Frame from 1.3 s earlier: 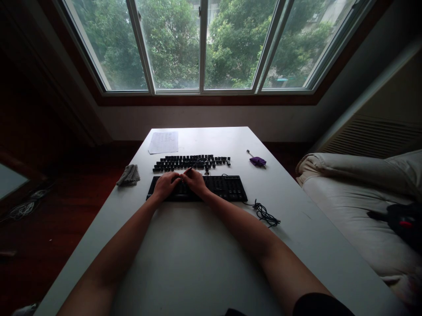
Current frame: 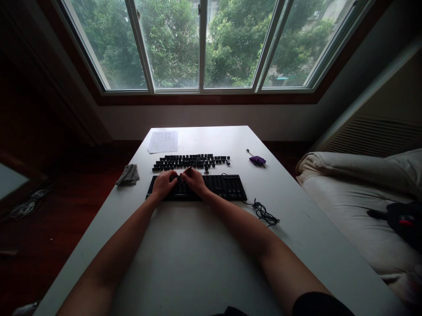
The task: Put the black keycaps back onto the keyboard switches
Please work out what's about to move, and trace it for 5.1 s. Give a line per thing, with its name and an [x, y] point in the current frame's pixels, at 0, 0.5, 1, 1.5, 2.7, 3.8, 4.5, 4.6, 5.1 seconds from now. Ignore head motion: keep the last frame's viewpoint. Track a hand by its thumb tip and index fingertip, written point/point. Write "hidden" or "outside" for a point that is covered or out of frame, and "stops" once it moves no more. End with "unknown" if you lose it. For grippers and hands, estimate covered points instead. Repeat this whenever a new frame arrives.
left hand: [176, 179]/[177, 176] [173, 172]/[174, 169] [176, 170]/[177, 167] [175, 170]/[177, 167] [175, 170]/[175, 167] [171, 183]/[173, 179] [160, 179]/[160, 178] [159, 179]/[160, 178] [161, 181]/[162, 175]

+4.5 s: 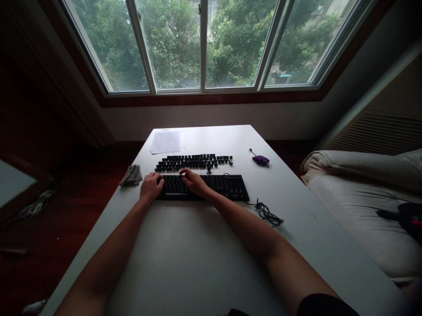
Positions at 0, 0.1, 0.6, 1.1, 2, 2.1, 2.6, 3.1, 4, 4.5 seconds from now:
small black keycap puller: [183, 173] [184, 173] [185, 174] [187, 171] [186, 171] [186, 172] [183, 177] [182, 178] stops
right hand: [183, 178]/[180, 175] [184, 179]/[180, 175] [185, 176]/[180, 173] [187, 171]/[186, 169] [188, 169]/[188, 171] [188, 169]/[188, 171] [183, 174]/[182, 177] [181, 177]/[181, 180] [180, 184]/[178, 184] [180, 180]/[184, 185]

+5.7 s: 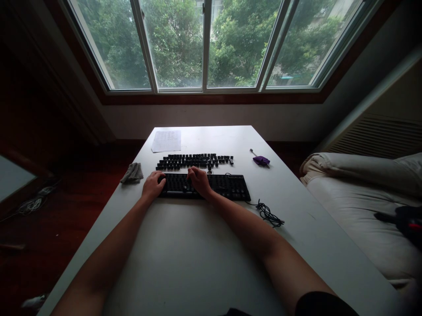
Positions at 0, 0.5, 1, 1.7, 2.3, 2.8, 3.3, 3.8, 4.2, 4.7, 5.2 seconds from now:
left hand: [165, 179]/[166, 176] [168, 179]/[170, 176] [177, 184]/[179, 181] stops

